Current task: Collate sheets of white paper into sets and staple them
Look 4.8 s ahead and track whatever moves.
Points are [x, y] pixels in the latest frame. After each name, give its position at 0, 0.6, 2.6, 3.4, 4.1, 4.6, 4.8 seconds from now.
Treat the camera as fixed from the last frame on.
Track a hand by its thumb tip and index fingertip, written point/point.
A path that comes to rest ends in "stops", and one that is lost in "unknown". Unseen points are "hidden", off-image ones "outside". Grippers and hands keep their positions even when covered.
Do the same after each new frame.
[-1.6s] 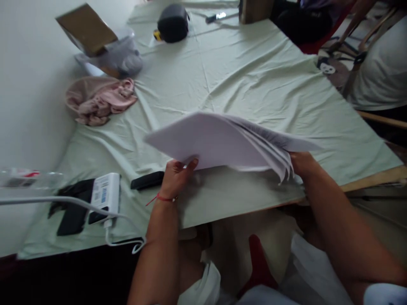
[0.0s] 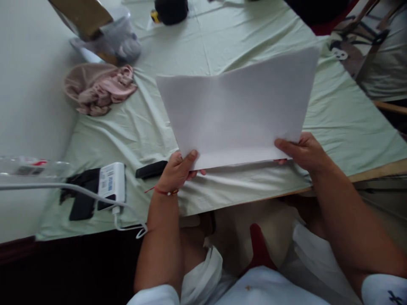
stack of white paper sheets: [239, 119] [238, 120] [218, 139] [233, 131] [243, 134] [253, 122] [253, 117]
black stapler: [152, 170] [152, 170] [160, 168] [155, 169] stops
left hand: [202, 149]/[199, 164] [205, 151]/[198, 162] [157, 157]/[164, 152] [143, 155]/[142, 149] [211, 146]/[209, 154] [208, 142]/[203, 156] [207, 144]/[204, 153]
right hand: [273, 142]/[279, 149] [268, 146]/[270, 144] [238, 154]/[250, 157] [257, 147]/[262, 146] [277, 139]/[280, 137] [283, 131]/[288, 129] [281, 130]/[285, 128]

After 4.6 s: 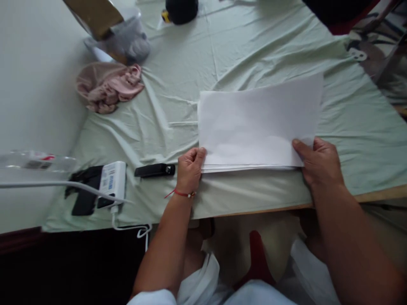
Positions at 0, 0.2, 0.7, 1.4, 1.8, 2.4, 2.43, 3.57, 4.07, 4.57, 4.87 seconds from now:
stack of white paper sheets: [258, 127] [257, 122] [258, 120] [257, 119] [260, 117] [251, 116] [251, 116] [265, 126] [259, 132] [257, 117] [251, 110]
left hand: [208, 146]/[203, 160] [207, 148]/[204, 157] [201, 143]/[199, 155] [194, 144]/[194, 155] [199, 150]/[195, 164] [198, 157]/[190, 156] [199, 157]/[190, 156] [196, 146]/[189, 146] [210, 154]/[208, 145] unknown
right hand: [290, 138]/[296, 137] [288, 136]/[293, 134] [287, 137]/[294, 136] [286, 139]/[294, 138] [287, 138]/[298, 137] [283, 135]/[296, 137] [283, 136]/[296, 137] [283, 132]/[301, 121] [272, 142]/[281, 134] [277, 140]/[284, 140] [283, 133]/[288, 135]

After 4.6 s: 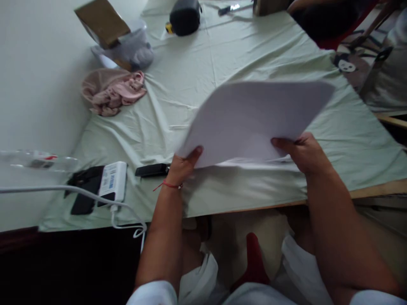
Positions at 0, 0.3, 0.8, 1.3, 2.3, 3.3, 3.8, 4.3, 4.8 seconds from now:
stack of white paper sheets: [251, 122] [246, 115] [245, 129] [248, 121] [231, 111] [215, 114] [229, 118] [241, 129] [243, 121]
right hand: [269, 142]/[276, 143] [274, 136]/[279, 138] [267, 143]/[275, 137] [271, 139]/[276, 135] [271, 138]/[274, 140] [264, 148]/[276, 159] [274, 137]/[272, 141] [264, 151]/[271, 150] [259, 150]/[271, 145]

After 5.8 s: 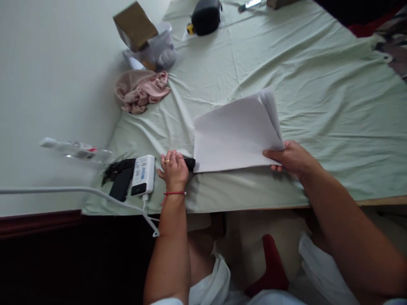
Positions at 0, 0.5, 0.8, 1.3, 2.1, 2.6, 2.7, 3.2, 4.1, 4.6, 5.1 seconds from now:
stack of white paper sheets: [237, 136] [239, 137] [243, 136] [275, 117] [279, 116] [280, 116] [280, 116] [281, 118] [278, 117] [285, 102] [286, 129]
left hand: [177, 155]/[177, 148] [180, 156]/[179, 149] [177, 155]/[177, 150] [194, 142]/[195, 140] [226, 144]/[218, 154] [229, 142]/[220, 155] [228, 141]/[222, 153] [232, 149]/[229, 146] [222, 141]/[222, 145] [227, 141]/[220, 133] [236, 144]/[231, 144]
right hand: [256, 153]/[268, 156] [259, 150]/[268, 154] [267, 144]/[272, 149] [305, 137]/[310, 136] [312, 127]/[315, 131] [312, 127]/[318, 130] [311, 128]/[317, 131] [317, 121]/[323, 132] [316, 125]/[316, 133] [316, 133]/[330, 123] [304, 138]/[319, 123]

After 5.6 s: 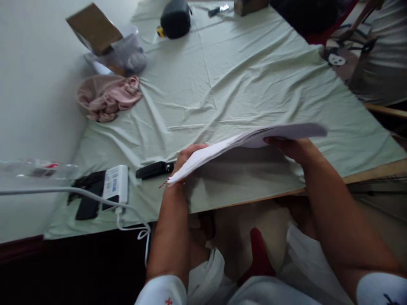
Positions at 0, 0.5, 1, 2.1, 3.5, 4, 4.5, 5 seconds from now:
stack of white paper sheets: [245, 141] [247, 108] [248, 105] [241, 126] [243, 115] [239, 117] [231, 127] [241, 119]
left hand: [209, 154]/[204, 156] [202, 146]/[208, 144] [210, 159]/[208, 163] [207, 147]/[201, 142] [202, 148]/[209, 147] [217, 173]/[202, 178] [202, 165]/[202, 185] [207, 162]/[205, 168]
right hand: [263, 140]/[269, 134] [280, 123]/[284, 124] [284, 124]/[289, 124] [265, 143]/[277, 140] [287, 110]/[286, 125] [286, 112]/[283, 124] [268, 136]/[273, 136] [269, 131]/[275, 131]

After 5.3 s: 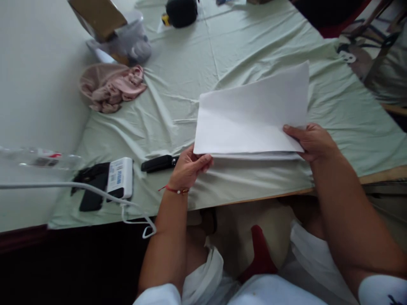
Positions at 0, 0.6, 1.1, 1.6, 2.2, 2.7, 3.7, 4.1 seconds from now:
stack of white paper sheets: [253, 117] [252, 113] [245, 115] [246, 114] [245, 118] [237, 137] [234, 139] [244, 140]
left hand: [215, 155]/[208, 154] [209, 148]/[206, 146] [200, 141]/[189, 135] [196, 143]/[194, 140] [197, 145]/[189, 136] [207, 149]/[201, 145] [205, 149]/[199, 145] [192, 142]/[194, 156]
right hand: [277, 128]/[287, 129] [277, 127]/[287, 128] [270, 129]/[280, 128] [271, 126]/[278, 128] [272, 132]/[278, 131] [269, 137]/[274, 138] [266, 147]/[267, 143] [270, 145]/[276, 146]

